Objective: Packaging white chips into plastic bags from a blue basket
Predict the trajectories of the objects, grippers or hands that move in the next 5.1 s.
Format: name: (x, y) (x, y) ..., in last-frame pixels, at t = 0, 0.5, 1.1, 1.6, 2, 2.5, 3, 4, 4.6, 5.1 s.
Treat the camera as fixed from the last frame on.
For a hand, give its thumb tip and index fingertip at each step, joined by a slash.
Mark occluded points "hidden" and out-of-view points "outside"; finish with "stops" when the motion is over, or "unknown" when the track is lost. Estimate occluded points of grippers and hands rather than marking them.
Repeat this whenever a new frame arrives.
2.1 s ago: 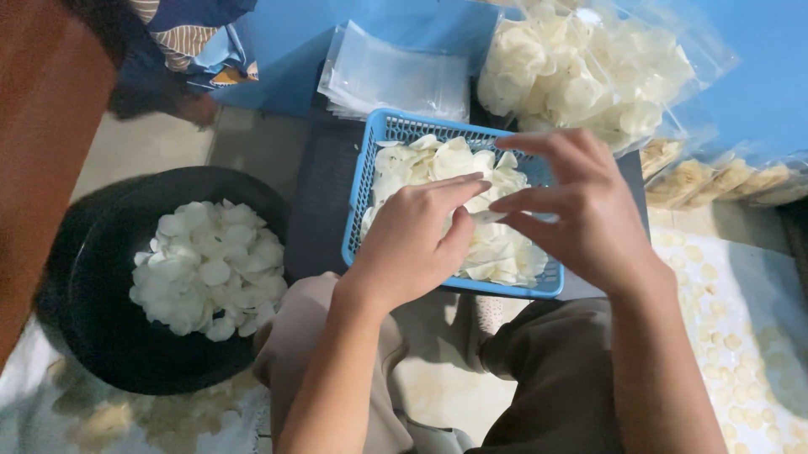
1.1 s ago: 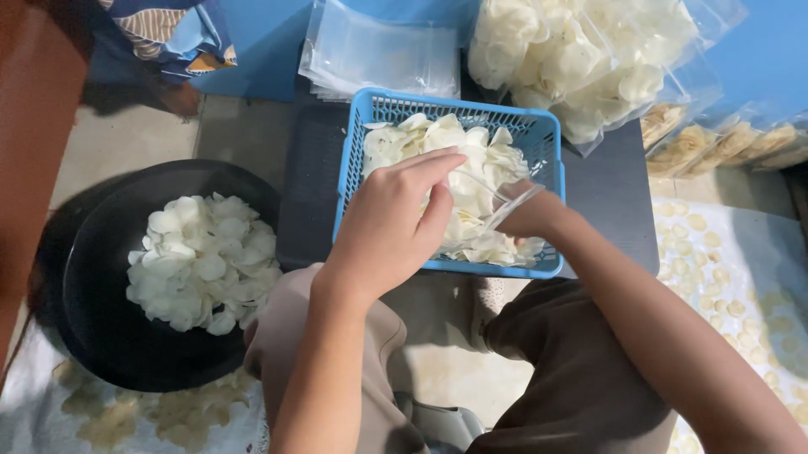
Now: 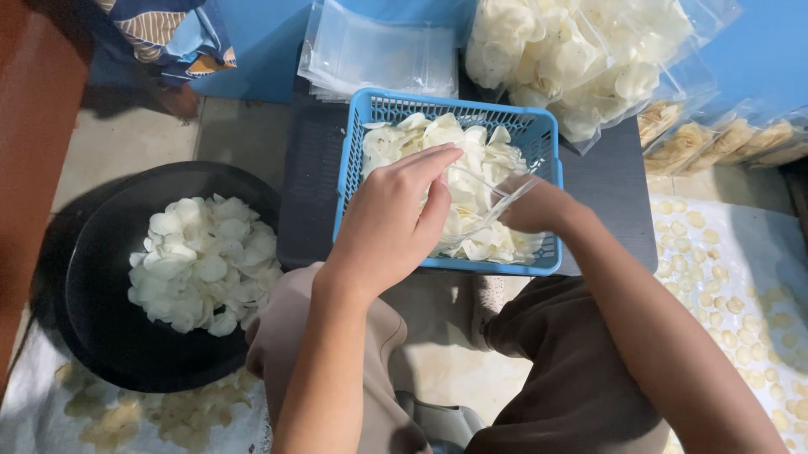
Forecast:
clear zip bag of white chips: (465, 204) (464, 207) (460, 207) (459, 209) (467, 208) (468, 211) (466, 212) (467, 211) (472, 224) (486, 235)
white chip: hidden hidden hidden hidden hidden hidden hidden (520, 166) (488, 179) hidden
left hand: (440, 189)/(456, 153) (436, 191)/(453, 154) (437, 191)/(453, 155) (438, 187)/(453, 155) (444, 189)/(457, 158) (441, 190)/(456, 156) (440, 190)/(455, 156) (430, 197)/(455, 158) (449, 177)/(485, 151) (496, 174)/(522, 190)
right hand: (508, 212)/(504, 211) (486, 235)/(490, 216) (486, 210)/(489, 192) (499, 195)/(502, 185) (506, 192)/(501, 185) (477, 237)/(484, 187) (481, 243)/(489, 216) (533, 164)/(535, 164) (505, 186)/(506, 185) (490, 205)/(489, 204)

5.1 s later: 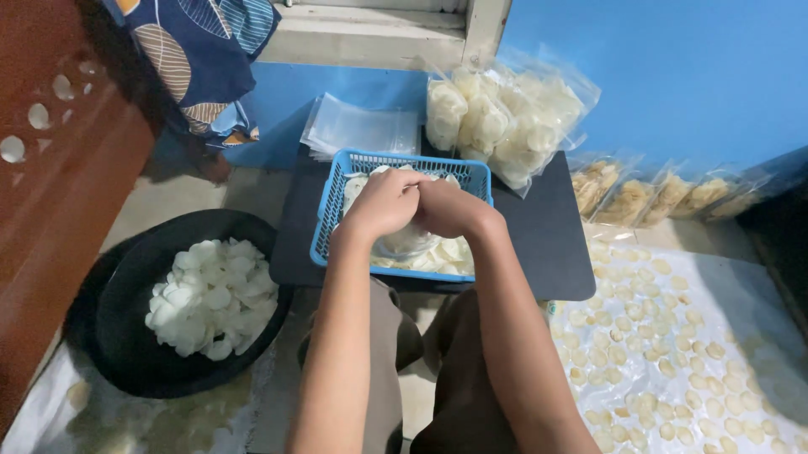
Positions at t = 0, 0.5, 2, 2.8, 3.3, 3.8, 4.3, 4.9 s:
clear zip bag of white chips: (407, 235) (396, 223) (383, 220) (397, 177) (403, 178) (395, 158) (390, 157) (387, 194)
left hand: (409, 189)/(432, 202) (397, 178)/(422, 176) (378, 181)/(408, 176) (408, 186)/(390, 150) (421, 217)/(406, 159) (412, 179)/(393, 132) (420, 201)/(384, 124) (395, 215)/(354, 161)
right hand: (423, 222)/(424, 222) (405, 201)/(413, 208) (397, 217)/(397, 220) (406, 180)/(411, 152) (404, 199)/(412, 146) (419, 157)/(426, 116) (416, 155)/(415, 117) (409, 214)/(409, 195)

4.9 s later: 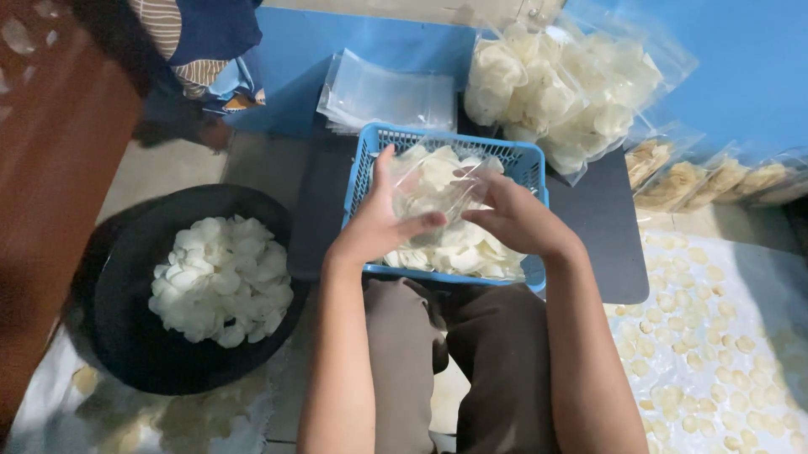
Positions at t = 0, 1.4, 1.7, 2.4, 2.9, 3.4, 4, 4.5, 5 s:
clear zip bag of white chips: (438, 192) (452, 217) (449, 221) (449, 222) (452, 205) (461, 198) (451, 207) (441, 205) (441, 215)
white chip: hidden (492, 170) (448, 188) hidden hidden hidden hidden hidden hidden
left hand: (454, 222)/(397, 148) (428, 198)/(443, 173) (426, 201)/(449, 172) (435, 198)/(448, 167) (415, 194)/(433, 161) (424, 191)/(444, 159) (426, 200)/(444, 160) (419, 190)/(409, 127) (422, 190)/(416, 133)
right hand: (463, 216)/(461, 191) (512, 169)/(517, 156) (461, 183)/(475, 188) (462, 209)/(475, 202) (537, 158)/(531, 164) (490, 218)/(498, 210) (470, 191)/(476, 195) (468, 178)/(455, 178) (447, 212)/(452, 225)

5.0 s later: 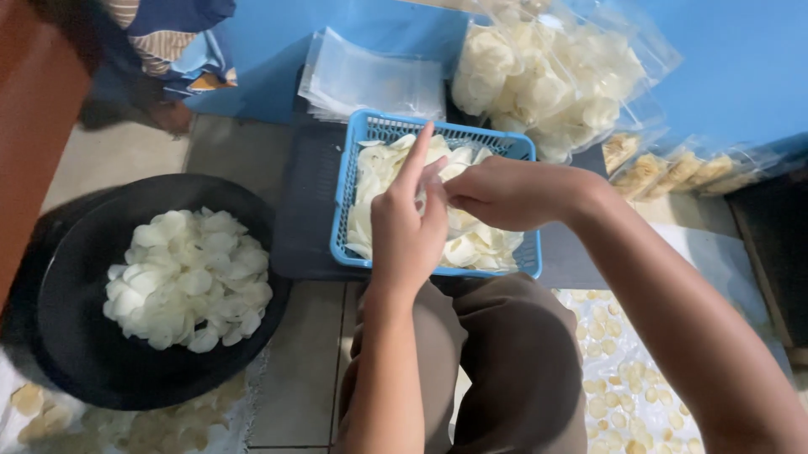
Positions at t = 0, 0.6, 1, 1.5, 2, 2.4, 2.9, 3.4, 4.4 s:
clear zip bag of white chips: (454, 208) (481, 196) (483, 196) (472, 201) (465, 206) (464, 206) (471, 208) (479, 197) (464, 206)
left hand: (435, 182)/(429, 120) (448, 183)/(471, 156) (446, 180)/(472, 155) (453, 182)/(462, 157) (446, 183)/(463, 156) (450, 183)/(465, 154) (449, 182)/(460, 157) (454, 181)/(469, 153) (439, 190)/(458, 156)
right hand: (457, 205)/(459, 218) (515, 206)/(491, 178) (500, 213)/(507, 196) (516, 173)/(517, 169) (475, 182)/(468, 167) (494, 195)/(456, 196) (485, 196)/(456, 194) (492, 240)/(501, 229) (476, 165)/(475, 161)

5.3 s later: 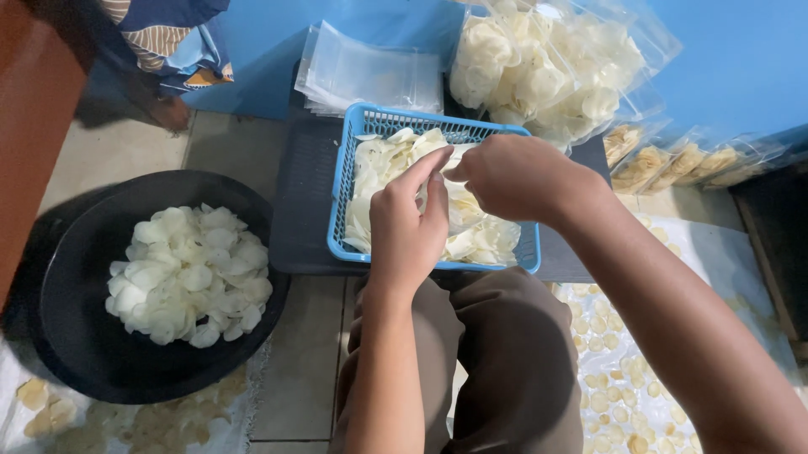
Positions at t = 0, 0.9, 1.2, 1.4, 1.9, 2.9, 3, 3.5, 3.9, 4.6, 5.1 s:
clear zip bag of white chips: (462, 202) (467, 206) (472, 204) (473, 208) (449, 196) (527, 139) (536, 132) (551, 144) (540, 147) (501, 154) (482, 141)
left hand: (434, 177)/(450, 145) (445, 178)/(457, 146) (449, 177)/(461, 145) (454, 182)/(466, 153) (419, 161)/(423, 145) (489, 209)/(439, 179) (491, 198)/(437, 178) (515, 253)/(487, 175) (525, 262)/(486, 184) (541, 230)/(474, 140) (520, 209)/(441, 117)
right hand: (470, 186)/(476, 189) (458, 183)/(476, 176) (474, 171)/(505, 181) (481, 168)/(495, 182) (481, 236)/(470, 134) (572, 132)/(582, 71) (581, 132)/(596, 56) (549, 205)/(574, 103) (546, 196)/(561, 122) (547, 185)/(496, 106) (529, 132)/(517, 140)

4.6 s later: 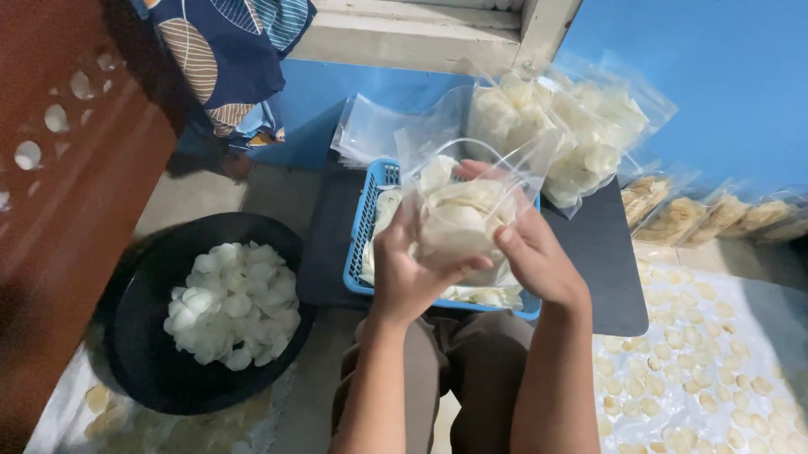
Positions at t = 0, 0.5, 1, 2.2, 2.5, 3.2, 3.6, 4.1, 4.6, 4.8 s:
clear zip bag of white chips: (467, 204) (453, 193) (463, 205) (463, 248) (458, 251) (459, 249) (458, 244) (453, 231) stops
left hand: (502, 267)/(450, 193) (482, 249)/(421, 175) (498, 272)/(445, 188) (474, 286)/(448, 224) (472, 290)/(448, 226) (475, 288)/(451, 220) (476, 285)/(460, 212) (470, 260)/(448, 208) (474, 247)/(449, 201) (465, 252)/(445, 201)
right hand: (495, 230)/(468, 166) (492, 186)/(485, 193) (571, 190)/(471, 142) (498, 304)/(475, 219) (475, 313)/(465, 224) (482, 293)/(467, 223) (481, 281)/(487, 228) (489, 278)/(496, 197) (498, 204)/(505, 191) (464, 225)/(477, 204)

